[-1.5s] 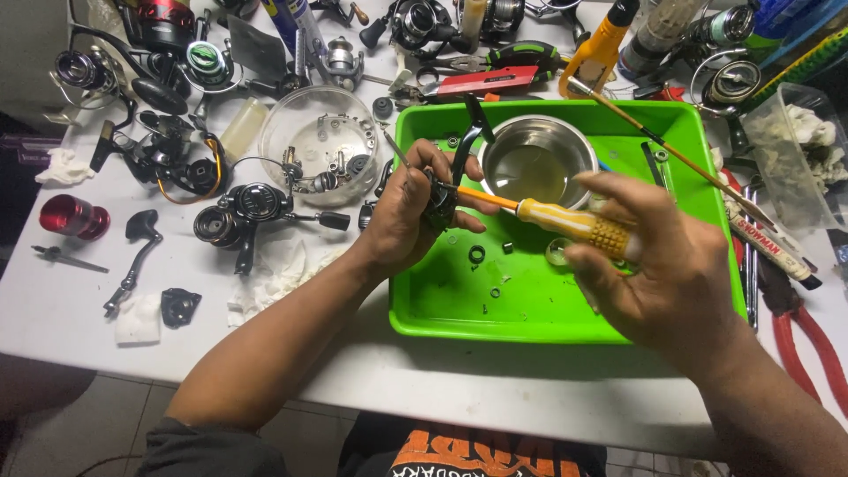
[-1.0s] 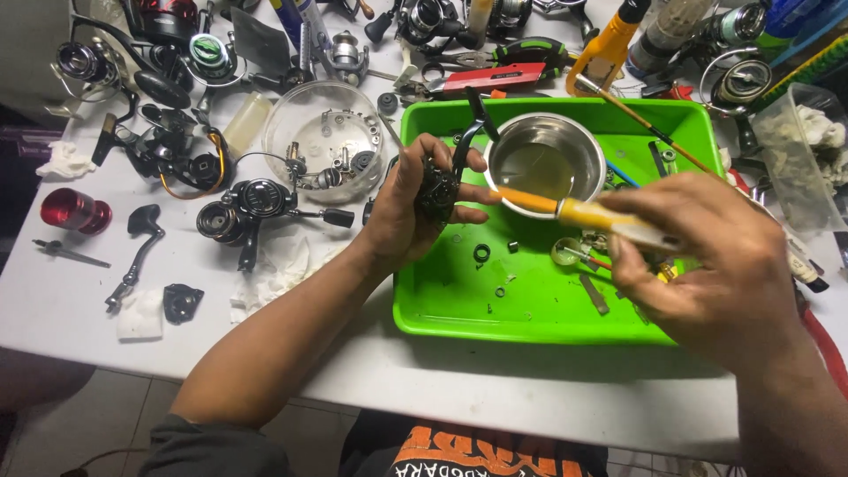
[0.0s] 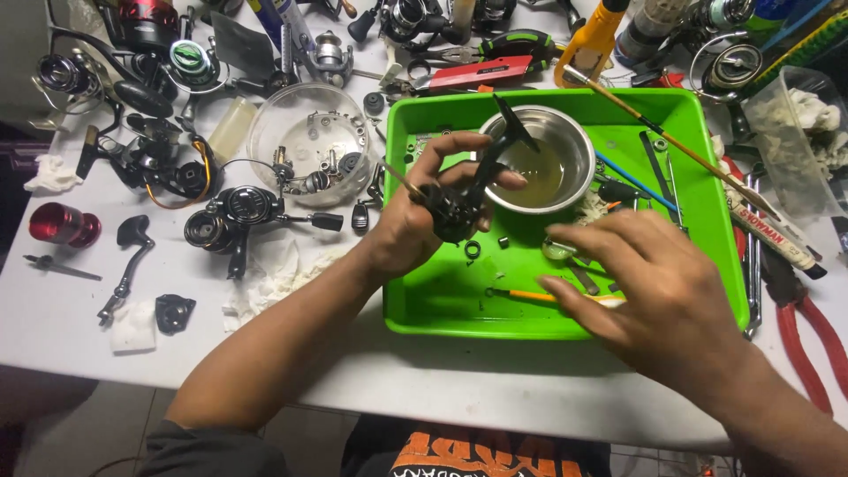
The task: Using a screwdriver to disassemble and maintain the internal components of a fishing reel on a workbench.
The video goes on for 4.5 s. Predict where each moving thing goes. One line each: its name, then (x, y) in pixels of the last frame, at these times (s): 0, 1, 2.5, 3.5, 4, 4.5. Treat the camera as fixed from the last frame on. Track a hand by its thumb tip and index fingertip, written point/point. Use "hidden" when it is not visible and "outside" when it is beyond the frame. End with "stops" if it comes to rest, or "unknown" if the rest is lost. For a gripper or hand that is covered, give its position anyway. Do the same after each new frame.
black fishing reel body: (457, 208) (465, 230) (475, 218) (489, 214) (489, 214) (490, 223)
left hand: (423, 209)/(487, 148) (453, 269)/(477, 126) (464, 205)/(481, 132) (485, 219)/(492, 138) (490, 227)/(495, 135) (487, 251)/(509, 164)
right hand: (542, 282)/(554, 232) (460, 266)/(487, 219) (487, 258)/(486, 193) (505, 248)/(487, 184) (507, 253)/(493, 189) (510, 257)/(504, 202)

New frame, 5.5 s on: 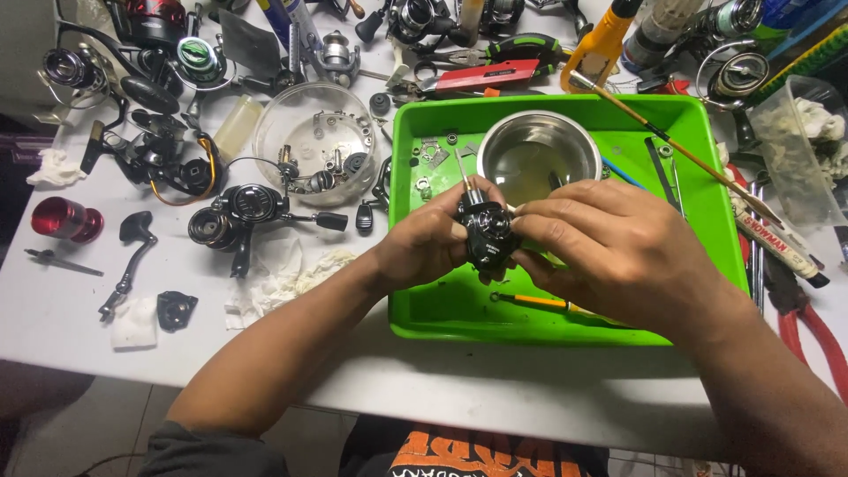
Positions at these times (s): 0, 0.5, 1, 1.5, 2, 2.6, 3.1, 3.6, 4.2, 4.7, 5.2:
black fishing reel body: (485, 233) (484, 234) (483, 235) (487, 230) (490, 231) (475, 223) (463, 245) (480, 235) (510, 266) (523, 271) (530, 276)
black reel side cover: (490, 238) (488, 238) (483, 240) (493, 239) (498, 242) (550, 289) (508, 279) (508, 279) hidden hidden hidden
silver drive gear: hidden hidden hidden hidden hidden (471, 212) (467, 239) (488, 255) (512, 274) (517, 282) hidden
left hand: (464, 239)/(497, 211) (463, 228)/(501, 215) (463, 243)/(499, 221) (464, 238)/(492, 201) (466, 241)/(490, 199) (454, 212)/(473, 186) (472, 244)/(484, 204) (486, 250)/(494, 207) (523, 297)/(521, 249) (528, 305)/(522, 244) (535, 309)/(528, 256)
right hand: (513, 248)/(517, 228) (506, 258)/(519, 235) (528, 240)/(523, 247) (481, 275)/(504, 203) (491, 277)/(497, 189) (546, 325)/(553, 257) (547, 293)/(575, 267) (535, 279)/(545, 268) (584, 274)/(584, 244) (579, 292)/(576, 273) (575, 284)/(575, 269)

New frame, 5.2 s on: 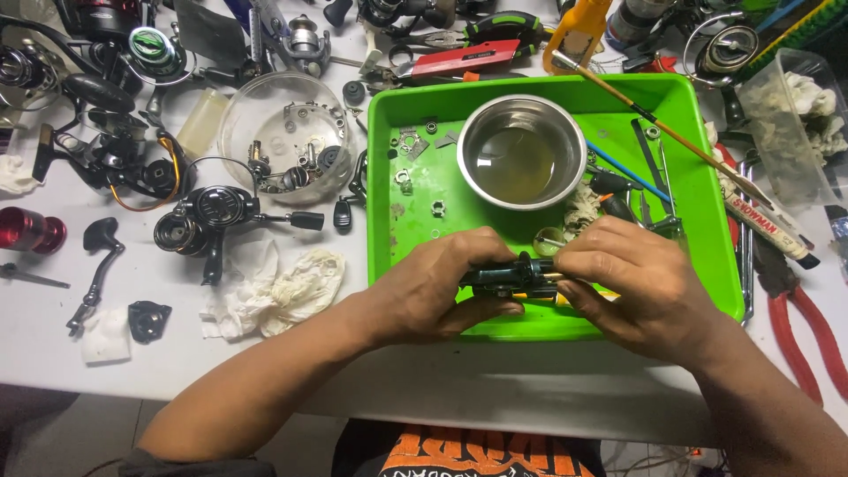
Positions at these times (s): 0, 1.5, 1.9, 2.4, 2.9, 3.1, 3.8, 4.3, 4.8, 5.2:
left hand: (516, 311)/(506, 257) (518, 308)/(517, 268) (518, 312)/(517, 269) (516, 309)/(517, 269) (512, 305)/(518, 274) (513, 304)/(518, 272) (514, 303)/(515, 266) (516, 303)/(518, 266) (515, 310)/(519, 271) (515, 305)/(510, 257)
right hand: (558, 283)/(558, 267) (563, 279)/(565, 277) (562, 288)/(563, 281) (560, 289)/(564, 284) (562, 301)/(570, 310) (562, 296)/(579, 334) (561, 297)/(559, 278) (566, 291)/(569, 296) (563, 300)/(582, 320) (560, 287)/(562, 279)

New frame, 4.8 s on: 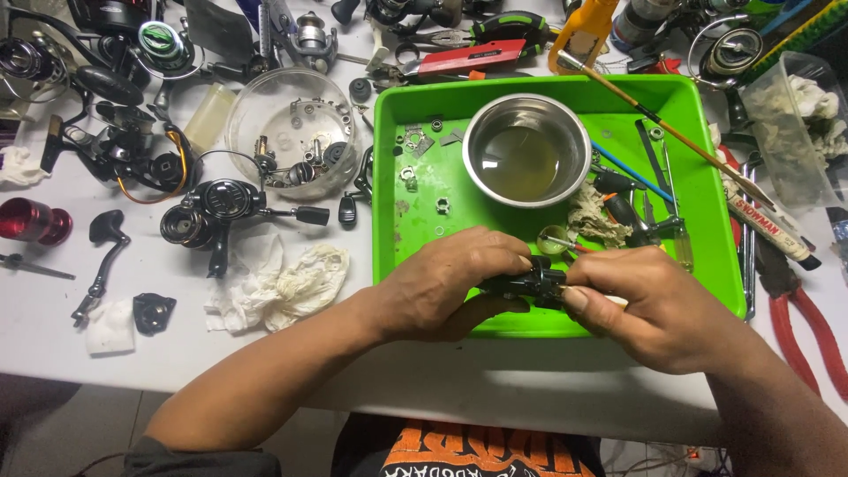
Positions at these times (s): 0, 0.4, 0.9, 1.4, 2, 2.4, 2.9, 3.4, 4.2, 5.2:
right hand: (567, 297)/(585, 316) (564, 283)/(566, 276) stops

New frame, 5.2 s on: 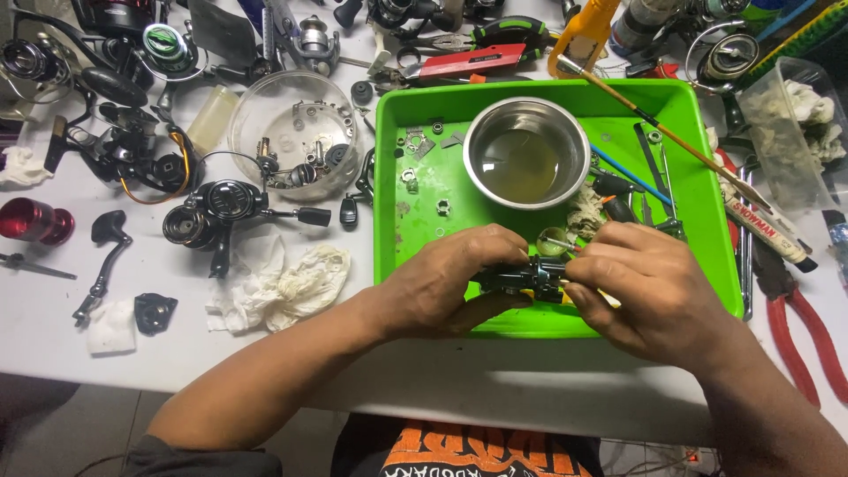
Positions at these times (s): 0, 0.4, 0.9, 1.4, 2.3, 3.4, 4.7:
black fishing reel body: (521, 278) (520, 278) (518, 271) (515, 269) (514, 271) (521, 282) (501, 232)
silver drive gear: hidden hidden (500, 286) (501, 281) (496, 286) hidden (504, 229)
left hand: (521, 303)/(521, 258) (517, 301)/(518, 258) (502, 299)/(517, 249) (501, 292)/(511, 246) (498, 299)/(513, 253) (507, 303)/(524, 266) (477, 217)/(505, 182)
right hand: (568, 285)/(568, 282) (569, 282)/(571, 282) (568, 279)/(568, 273) (565, 274)/(566, 272) (562, 286)/(566, 268) (569, 289)/(588, 317) (616, 229)/(635, 166)

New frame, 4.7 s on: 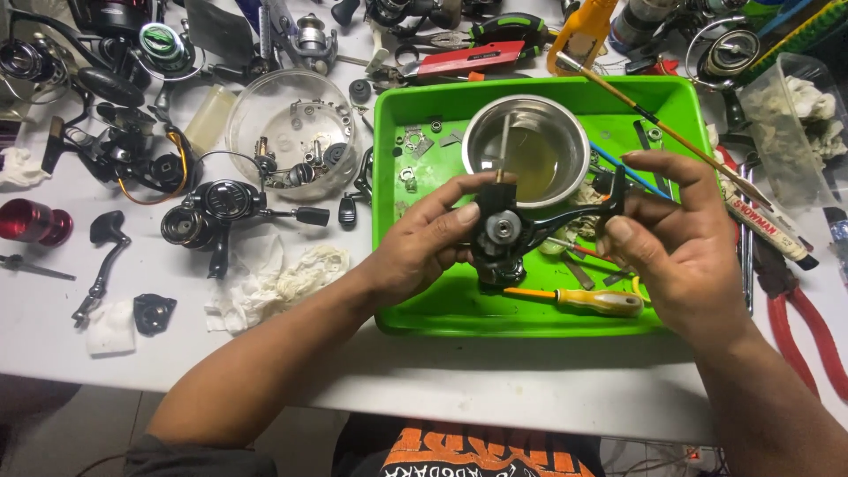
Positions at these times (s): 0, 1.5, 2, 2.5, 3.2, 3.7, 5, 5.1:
black fishing reel body: (500, 231) (494, 229) (494, 236) (492, 239) (491, 242) (486, 242) (471, 237) (469, 238)
silver drive gear: (502, 228) (510, 229) (514, 239) (511, 239) (509, 235) (505, 237) (528, 237) (524, 236)
left hand: (475, 215)/(503, 180) (488, 248)/(490, 197) (490, 252)/(491, 214) (482, 235)/(490, 205) (473, 224)/(494, 204) (478, 232)/(491, 205) (492, 246)/(497, 224) (493, 249)/(499, 229)
right hand: (615, 227)/(634, 163) (514, 247)/(523, 213) (511, 253)/(527, 227) (513, 251)/(518, 220) (513, 247)/(522, 222) (508, 249)/(517, 227) (536, 258)/(536, 227) (533, 257)/(532, 226)

